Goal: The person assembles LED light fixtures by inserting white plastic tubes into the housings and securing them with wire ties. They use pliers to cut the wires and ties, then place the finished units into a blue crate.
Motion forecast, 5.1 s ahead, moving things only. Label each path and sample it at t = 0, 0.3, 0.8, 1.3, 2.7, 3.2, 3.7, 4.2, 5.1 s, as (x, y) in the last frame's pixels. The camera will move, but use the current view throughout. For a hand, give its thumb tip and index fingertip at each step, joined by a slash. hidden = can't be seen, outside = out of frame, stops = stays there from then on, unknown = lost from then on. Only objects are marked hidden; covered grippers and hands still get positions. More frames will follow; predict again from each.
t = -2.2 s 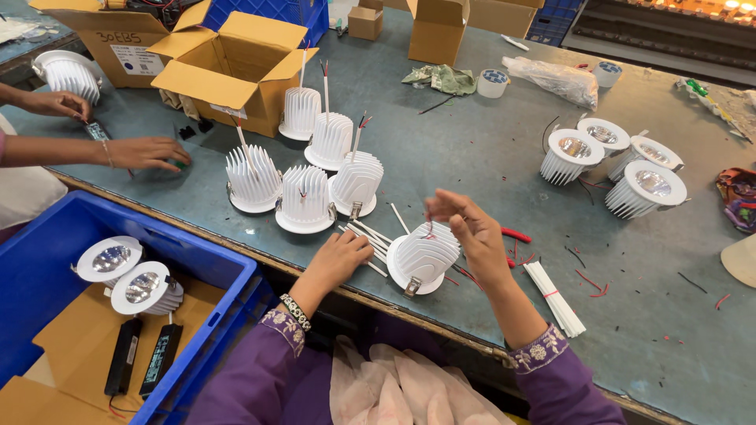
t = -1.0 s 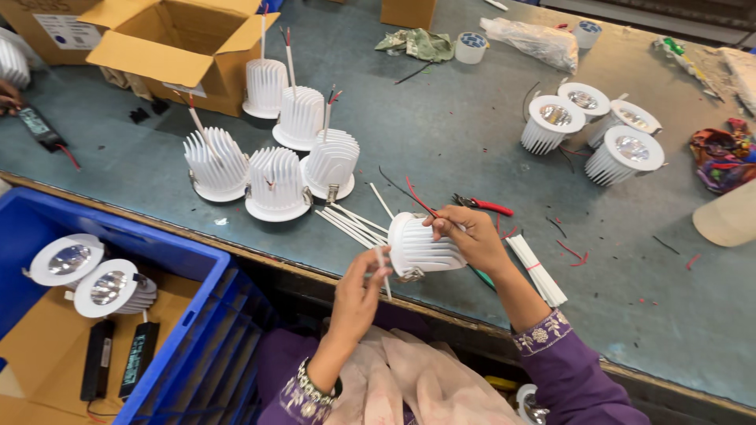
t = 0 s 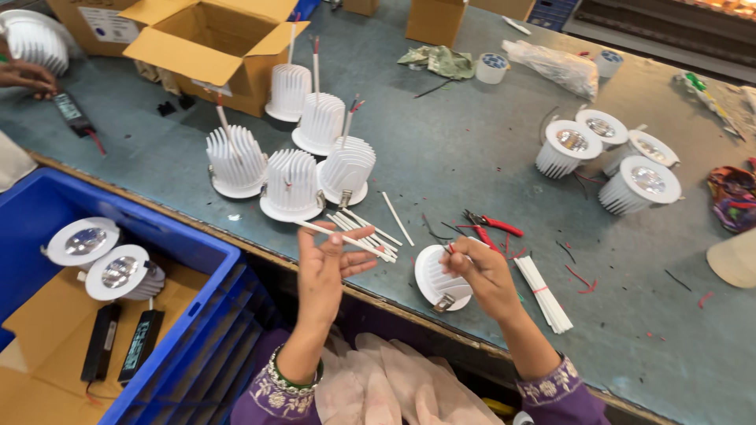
white finned LED light housing with wires: (445, 276) (446, 273) (445, 274) (447, 272) (448, 279) (446, 281) (453, 281) (456, 282) (462, 282)
thin white plastic tube: (343, 237) (338, 241) (337, 243) (349, 249) (366, 261) (405, 249) (427, 237) (437, 249) (482, 253)
left hand: (334, 234)/(335, 228) (319, 232)/(320, 224) (318, 233)/(319, 226) (345, 247)/(337, 235) (403, 268)/(394, 262) (427, 252)/(420, 245) (451, 252)/(445, 245) (460, 265)/(450, 257) (477, 260)/(461, 253)
right hand: (457, 257)/(450, 261) (441, 271)/(444, 282) (433, 276)/(438, 283) (423, 273)/(425, 269) (440, 277)/(428, 251) (432, 263)/(430, 244) (438, 288)/(456, 240) (440, 285)/(457, 243) (444, 283)/(458, 248)

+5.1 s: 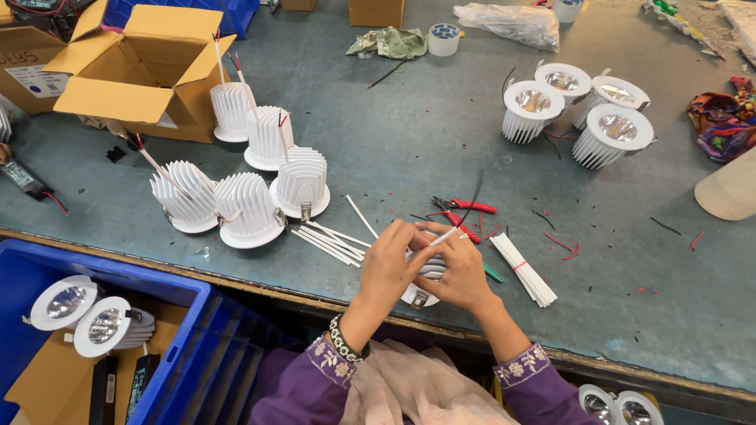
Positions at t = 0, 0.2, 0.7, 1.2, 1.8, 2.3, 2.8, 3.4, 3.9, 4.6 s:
thin white plastic tube: (439, 240) (404, 242) (408, 241) (415, 241) (440, 236) (440, 237) hidden hidden hidden hidden
red-handled cutting pliers: (461, 213) (461, 213) (461, 213) (461, 213) (461, 213) (461, 213) (461, 213) (455, 209) (482, 247) (489, 264)
left hand: (435, 248)/(418, 244) (419, 252)/(417, 243) (422, 251)/(415, 246) (421, 250)/(410, 242) (437, 247)/(433, 240) (439, 253)/(431, 241) (430, 245)/(436, 231) (427, 256)/(429, 250) (436, 257)/(439, 250) (444, 263)/(445, 255)
right hand: (409, 276)/(416, 239) (408, 278)/(417, 237) (407, 279)/(416, 240) (411, 280)/(419, 234) (455, 221)/(450, 218) (454, 220)/(451, 216) (473, 270)/(477, 248) (455, 229)/(471, 199) (486, 265)/(475, 229) (498, 284)/(484, 246)

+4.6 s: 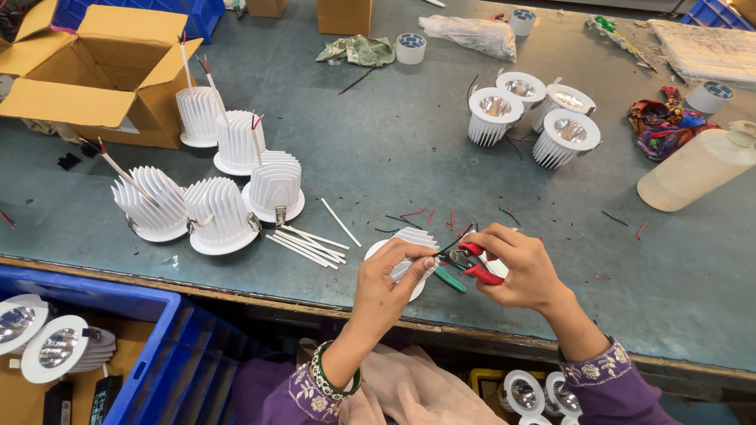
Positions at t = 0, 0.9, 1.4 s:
white finned LED light housing with wires: (402, 263) (395, 261) (393, 306)
red-handled cutting pliers: (472, 260) (481, 250) (486, 238)
left hand: (431, 260)/(432, 252) (442, 255)/(443, 245) (390, 268)/(382, 238)
right hand: (481, 279)/(466, 243) (479, 261)/(472, 242) (477, 237)/(498, 221)

